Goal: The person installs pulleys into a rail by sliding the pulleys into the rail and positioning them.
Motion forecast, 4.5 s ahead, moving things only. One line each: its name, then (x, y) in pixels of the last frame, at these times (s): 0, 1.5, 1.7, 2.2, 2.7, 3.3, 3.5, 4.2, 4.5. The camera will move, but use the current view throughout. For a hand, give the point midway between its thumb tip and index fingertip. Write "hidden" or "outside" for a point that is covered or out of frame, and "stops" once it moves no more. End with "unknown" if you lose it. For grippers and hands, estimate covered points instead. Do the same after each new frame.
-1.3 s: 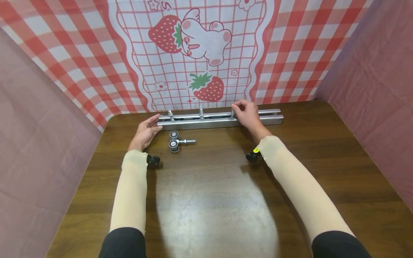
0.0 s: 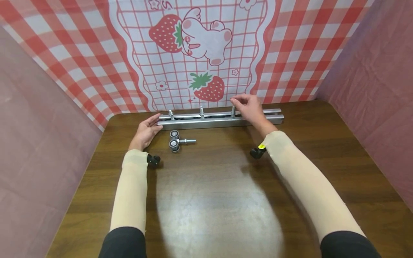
metal pulley with wheels and threaded bolt: (179, 142) (179, 142) (179, 142) (179, 142) (179, 142) (179, 142) (179, 141) (184, 142) (190, 143)
right hand: (235, 100) (213, 123) (208, 126) (197, 132) (193, 139) (194, 142) (194, 143) (199, 142) (206, 142)

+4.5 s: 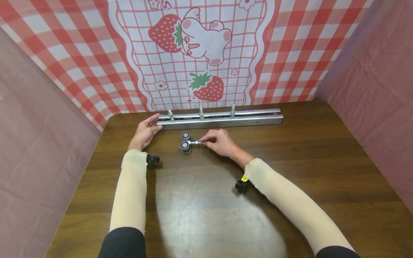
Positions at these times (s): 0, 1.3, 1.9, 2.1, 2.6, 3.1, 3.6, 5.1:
metal pulley with wheels and threaded bolt: (190, 143) (204, 142) (214, 141) (215, 141) (215, 140) (215, 140) (214, 140) (223, 139)
right hand: (206, 141) (216, 131) (213, 130) (214, 130) (215, 127) (214, 133) (215, 136) (226, 136)

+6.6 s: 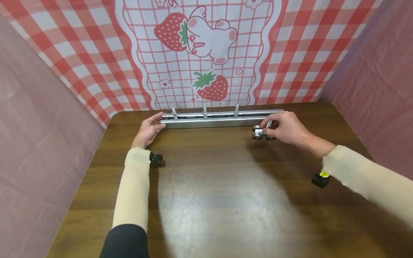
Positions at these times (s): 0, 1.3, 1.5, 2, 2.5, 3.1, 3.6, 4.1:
metal pulley with wheels and threaded bolt: (264, 133) (297, 110) (297, 108) (298, 107) (297, 108) (296, 114) (295, 117) (295, 118)
right hand: (266, 129) (298, 104) (299, 103) (300, 102) (299, 104) (297, 109) (296, 110) (301, 104)

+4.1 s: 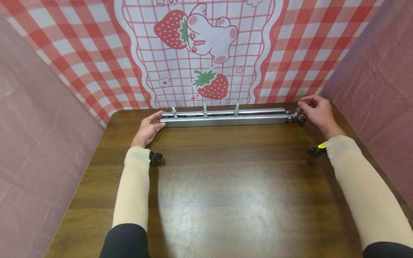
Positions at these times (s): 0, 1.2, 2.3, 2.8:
metal pulley with wheels and threaded bolt: (296, 117) (291, 116) (278, 113) (266, 113)
right hand: (302, 103) (297, 102) (284, 103) (271, 103)

